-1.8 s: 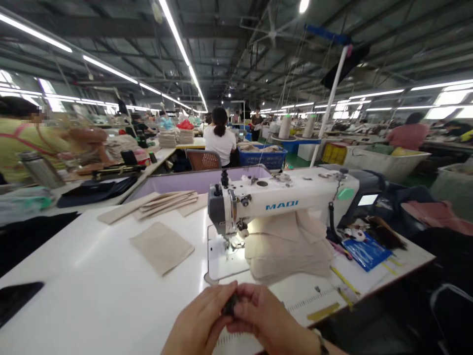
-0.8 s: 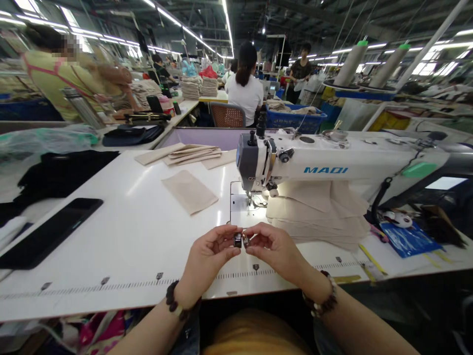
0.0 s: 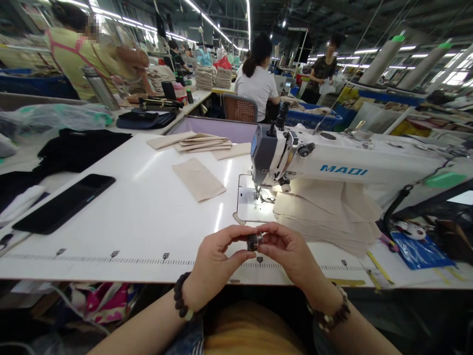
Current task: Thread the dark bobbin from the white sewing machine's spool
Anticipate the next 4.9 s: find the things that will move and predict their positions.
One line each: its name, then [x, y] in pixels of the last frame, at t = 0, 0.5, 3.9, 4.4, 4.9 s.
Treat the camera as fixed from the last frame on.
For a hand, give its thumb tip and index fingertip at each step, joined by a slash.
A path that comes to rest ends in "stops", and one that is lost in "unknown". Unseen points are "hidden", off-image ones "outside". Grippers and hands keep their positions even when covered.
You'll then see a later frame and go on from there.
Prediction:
dark bobbin case: [252, 243] [250, 244] hidden hidden [271, 220]

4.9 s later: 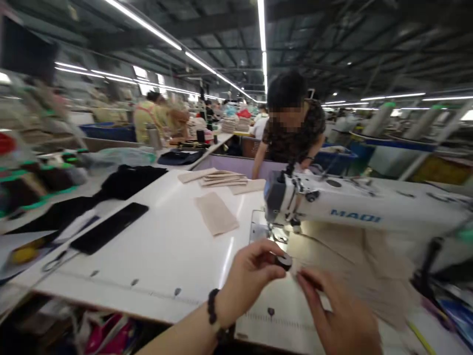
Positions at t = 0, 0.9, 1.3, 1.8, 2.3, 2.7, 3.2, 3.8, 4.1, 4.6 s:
dark bobbin case: [284, 262] [295, 270] [290, 268] [264, 248] [279, 232] [285, 232] [286, 237] [287, 240] [286, 240] [283, 239]
silver metal bobbin: hidden hidden hidden [292, 247] [292, 247] [284, 249] [338, 238] hidden hidden hidden
left hand: [295, 274]/[287, 257] [298, 276]/[294, 262] [294, 273]/[288, 262] [267, 254]/[263, 245] [284, 237]/[282, 231] [287, 235]/[289, 227] [289, 241]/[289, 234] [289, 245]/[291, 237] [287, 246]/[288, 237] [285, 246]/[284, 237]

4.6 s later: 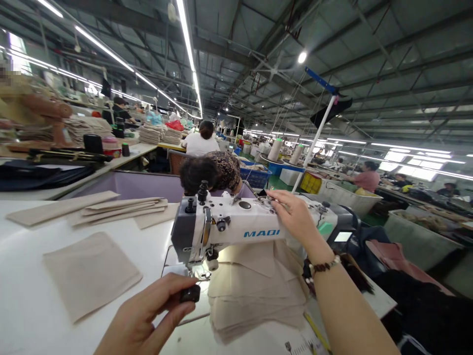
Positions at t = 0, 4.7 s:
right hand: [275, 201]/[265, 193] [339, 341]/[328, 322]

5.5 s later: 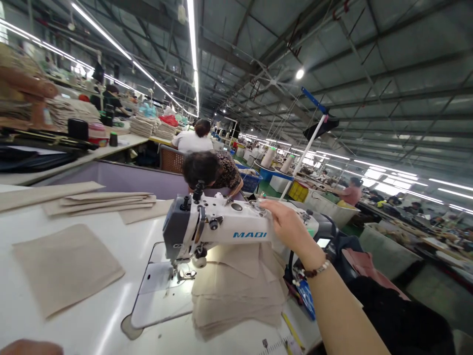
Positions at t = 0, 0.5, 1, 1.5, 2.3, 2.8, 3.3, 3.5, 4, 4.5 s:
dark bobbin case: hidden hidden hidden hidden [191, 281] [201, 288] [215, 302] [217, 289] [212, 285] [208, 288]
right hand: [275, 216]/[257, 205] [277, 239]/[273, 238] [262, 201]/[267, 205] [264, 199]/[263, 204] [263, 198]/[263, 204] [261, 201]/[262, 206] [260, 199]/[262, 202] [262, 198]/[263, 202] [262, 200]/[261, 205] [263, 201]/[260, 207]

